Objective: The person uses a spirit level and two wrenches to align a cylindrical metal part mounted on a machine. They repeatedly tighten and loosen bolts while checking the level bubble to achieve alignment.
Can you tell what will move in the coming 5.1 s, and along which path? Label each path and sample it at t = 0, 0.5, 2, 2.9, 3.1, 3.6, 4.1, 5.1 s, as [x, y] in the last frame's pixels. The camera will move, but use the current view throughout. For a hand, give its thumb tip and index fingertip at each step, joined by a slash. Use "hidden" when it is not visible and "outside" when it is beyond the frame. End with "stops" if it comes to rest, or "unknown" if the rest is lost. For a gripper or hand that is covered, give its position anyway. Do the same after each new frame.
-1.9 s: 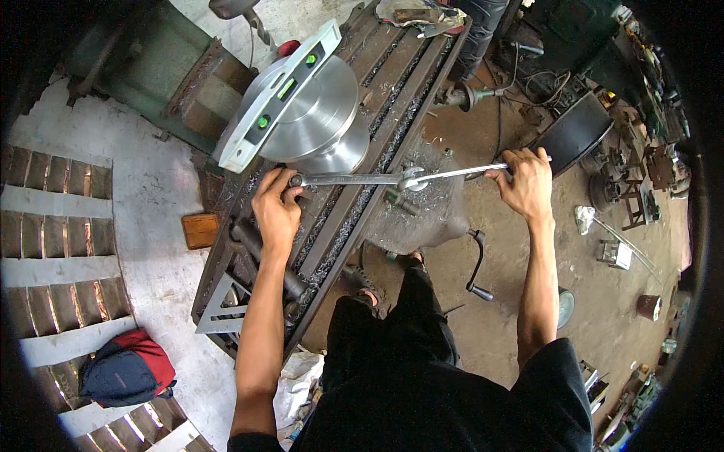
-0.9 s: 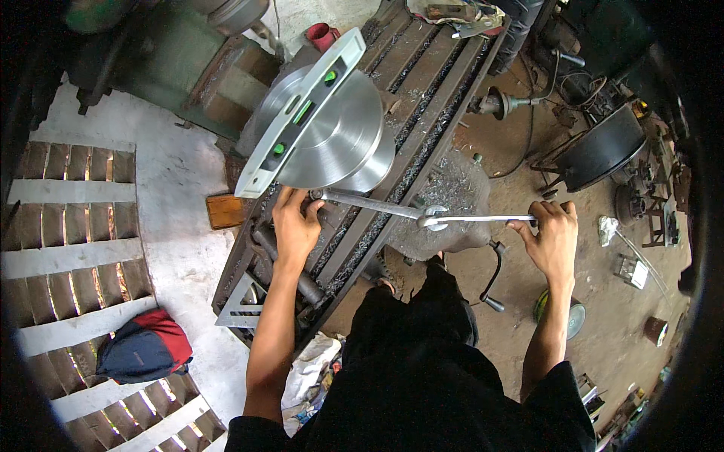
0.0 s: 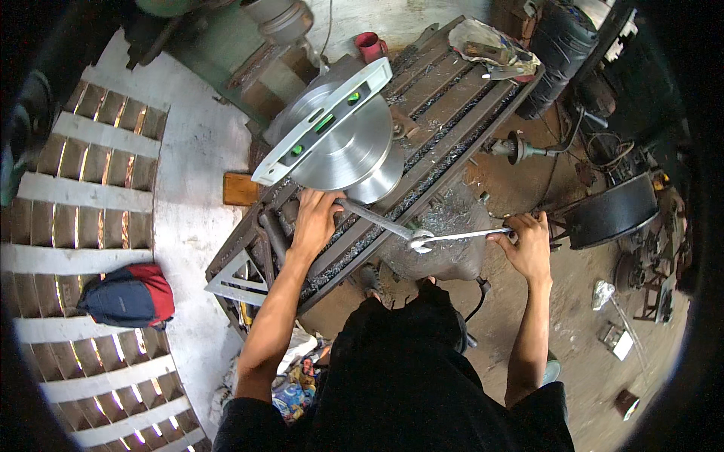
white spirit level with green vials: [324, 122] [324, 122] [324, 122] [318, 110] [315, 116] [322, 113] [317, 116] [289, 244]
shorter steel combination wrench: [378, 219] [371, 205] [300, 237] [314, 223] stops
longer steel combination wrench: [466, 235] [479, 211] [446, 218] [452, 312] [451, 321] [487, 297] [506, 288] [491, 136]
left hand: [337, 208]/[341, 195] [398, 225]/[405, 212] [304, 240]/[291, 232] [310, 123]/[305, 99] [307, 128]/[304, 102] [309, 129]/[305, 106] [292, 137]/[279, 94] [291, 275]/[320, 240]
right hand: [490, 238]/[508, 226] [499, 215]/[516, 203] [466, 256]/[468, 247] [466, 345]/[472, 334] [467, 350]/[473, 340] [507, 322]/[512, 310] [526, 306]/[530, 295] [524, 186]/[525, 174]

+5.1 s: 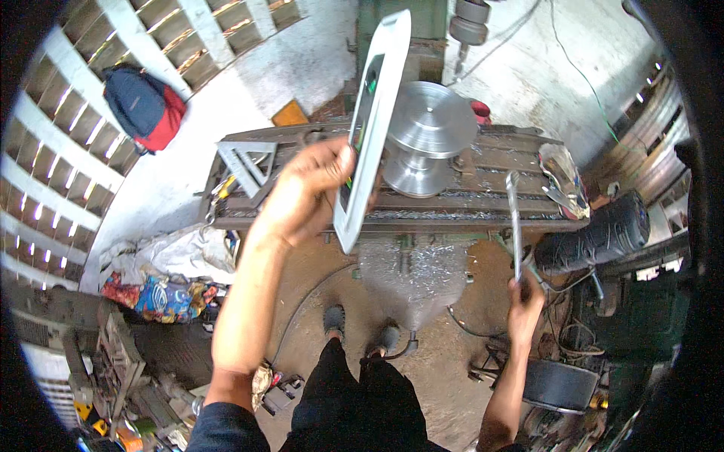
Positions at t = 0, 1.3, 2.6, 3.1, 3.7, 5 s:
white spirit level with green vials: [371, 122] [355, 253] [323, 135] [329, 102] [430, 98] [430, 105]
longer steel combination wrench: [516, 232] [511, 197] stops
left hand: [347, 143]/[378, 152] [311, 303]/[342, 239] [316, 160]/[312, 138] [318, 121]/[315, 101] [418, 98]/[423, 84] [355, 106]/[353, 77]
right hand: [512, 284]/[519, 276] [378, 409]/[322, 384] [354, 166]/[375, 121] [368, 145]/[384, 120] [497, 114]/[510, 86] [496, 145]/[505, 118]

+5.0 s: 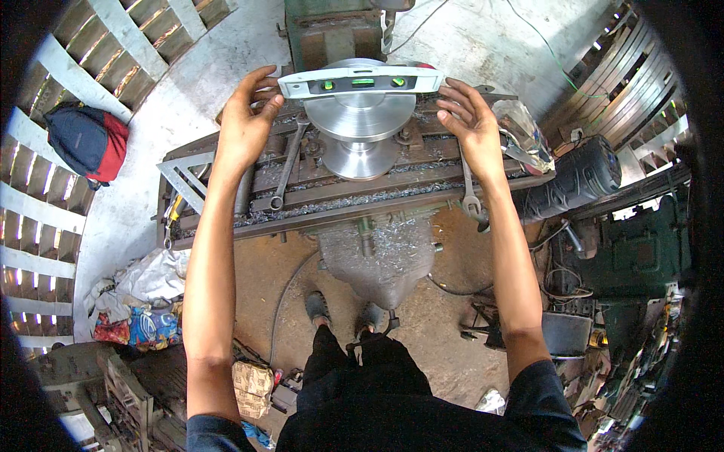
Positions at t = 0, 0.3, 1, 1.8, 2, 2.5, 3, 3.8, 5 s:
left hand: [281, 100]/[274, 69] [281, 105]/[276, 75] [271, 109]/[266, 79] [278, 113]/[284, 77] [276, 114]/[282, 78] [273, 116]/[284, 80] stops

